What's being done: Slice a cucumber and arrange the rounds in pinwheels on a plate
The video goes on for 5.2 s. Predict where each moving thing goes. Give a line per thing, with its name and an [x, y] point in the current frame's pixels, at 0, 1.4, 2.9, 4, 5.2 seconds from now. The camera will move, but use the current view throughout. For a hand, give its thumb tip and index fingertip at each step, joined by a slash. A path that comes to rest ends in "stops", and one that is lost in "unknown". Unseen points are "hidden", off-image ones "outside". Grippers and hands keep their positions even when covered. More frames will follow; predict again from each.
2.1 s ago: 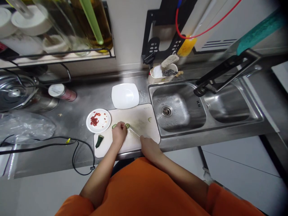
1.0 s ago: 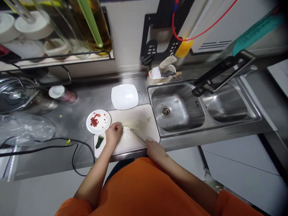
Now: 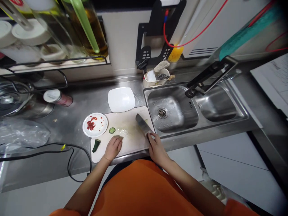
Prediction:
black-handled kitchen cleaver: [145, 128] [146, 119] stops
white squarish plate: [122, 100] [122, 100] [131, 123] stops
thin cucumber slice: [112, 130] [112, 130] [112, 130] [112, 130] [119, 128]
left hand: [121, 141]/[124, 138] [123, 141]/[126, 137] [119, 140]/[121, 140] [114, 137]/[114, 135] [117, 129]/[117, 129]
right hand: [151, 144]/[147, 134] [137, 98]/[138, 97] [143, 121]/[142, 122] [140, 125]/[144, 124] [126, 127]/[122, 122]

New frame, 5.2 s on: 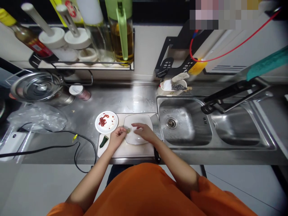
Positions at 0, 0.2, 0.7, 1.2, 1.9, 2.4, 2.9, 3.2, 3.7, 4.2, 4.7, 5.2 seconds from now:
thin cucumber slice: [128, 130] [132, 131] [136, 131] [138, 127] [139, 120] [138, 118] stops
left hand: [126, 131]/[126, 131] [130, 131]/[130, 131] [133, 126]/[134, 130] [137, 126]/[136, 123] [136, 116]/[137, 115] [135, 116]/[136, 116] [136, 117]/[137, 117] [136, 118]/[138, 117] [136, 118]/[138, 117] [120, 125]/[121, 123] [119, 132]/[118, 129] [120, 132]/[120, 128]
right hand: [135, 131]/[132, 125] [134, 130]/[133, 130] [139, 131]/[138, 132] [140, 128]/[140, 128] [141, 120]/[141, 119] [141, 119]/[140, 119] [141, 127]/[137, 122] [141, 127]/[138, 122] [141, 127]/[137, 122] [143, 131]/[140, 127] [142, 136]/[139, 132] [141, 137]/[139, 133]

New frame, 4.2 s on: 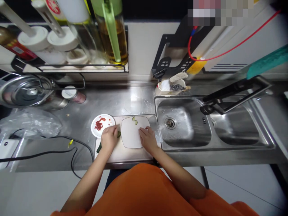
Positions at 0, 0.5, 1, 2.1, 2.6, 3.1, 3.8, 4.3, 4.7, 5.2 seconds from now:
thin cucumber slice: [118, 134] [118, 134] [118, 133] [129, 134] [134, 131] [134, 121] stops
left hand: [117, 128]/[118, 126] [116, 136]/[115, 132] [117, 135]/[117, 131] [129, 134]/[128, 133] [132, 131]/[133, 128] [132, 122]/[131, 121] [132, 121]/[132, 121] [133, 122]/[132, 122] [132, 123]/[133, 123] [132, 123]/[134, 123]
right hand: [140, 134]/[138, 130] [140, 139]/[137, 135] [139, 140]/[137, 136] [131, 132]/[130, 133] [136, 130]/[135, 131] [138, 119]/[137, 120] stops

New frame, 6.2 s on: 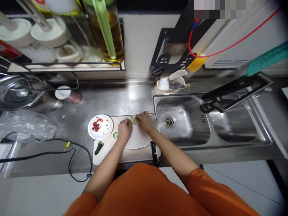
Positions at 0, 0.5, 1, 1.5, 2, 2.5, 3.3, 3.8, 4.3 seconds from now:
thin cucumber slice: [116, 135] [116, 135] [116, 135] [116, 135] [116, 135] [116, 134] [129, 136] [135, 135] [143, 130]
left hand: [130, 122]/[131, 122] [130, 122]/[132, 122] [113, 134]/[113, 131] [114, 137]/[114, 133] [114, 137]/[114, 134] [113, 136]/[114, 135] [127, 134]/[127, 135] [134, 135]/[135, 132] [141, 131]/[141, 132]
right hand: [137, 119]/[136, 119] [137, 119]/[136, 119] [143, 131]/[142, 131] [142, 137]/[140, 137] [141, 138]/[139, 137] [140, 138]/[139, 138] [132, 134]/[130, 135] [139, 134]/[137, 134] [147, 128]/[145, 128]

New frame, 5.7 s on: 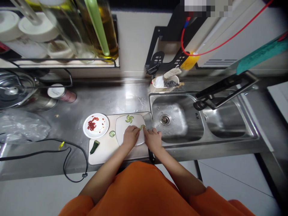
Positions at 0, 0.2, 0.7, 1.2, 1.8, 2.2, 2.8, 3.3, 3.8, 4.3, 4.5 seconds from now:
thin cucumber slice: [112, 134] [112, 134] [112, 134] [112, 133] [121, 135] [133, 135] [139, 132] [141, 128] stops
left hand: [139, 130]/[141, 129] [139, 130]/[140, 129] [122, 134]/[123, 131] [110, 135]/[109, 133] [119, 136]/[119, 136] [132, 136]/[131, 135] [139, 132]/[138, 130] [139, 126]/[140, 125] stops
right hand: [146, 133]/[143, 126] [147, 133]/[144, 126] [145, 134]/[143, 128] [142, 136]/[140, 132] [134, 136]/[130, 133] [135, 134]/[134, 134] [143, 134]/[141, 133] [145, 129]/[144, 130] [145, 129]/[144, 129] [143, 129]/[144, 130] [144, 131]/[144, 132]

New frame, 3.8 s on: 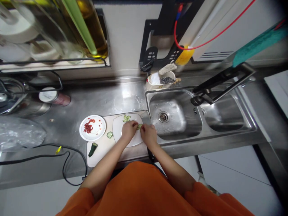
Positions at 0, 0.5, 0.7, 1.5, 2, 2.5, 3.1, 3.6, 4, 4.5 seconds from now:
thin cucumber slice: [110, 135] [110, 135] [110, 135] [110, 135] [110, 135] [110, 135] [110, 134] [110, 135] [108, 135] [121, 138]
left hand: [137, 124]/[138, 124] [138, 124]/[138, 124] [138, 124]/[138, 124] [134, 128]/[135, 127] [133, 129]/[134, 128] [108, 137]/[107, 133] [109, 137]/[108, 133] [106, 137]/[107, 137] [105, 138]/[105, 136] [119, 140]/[120, 138]
right hand: [143, 128]/[142, 128] [141, 128]/[142, 128] [142, 130]/[142, 131] [143, 129]/[141, 125] [143, 129]/[142, 126] [141, 134]/[139, 131] [139, 137]/[138, 134] [136, 139]/[135, 137] [136, 139]/[134, 136] [125, 136]/[124, 134]

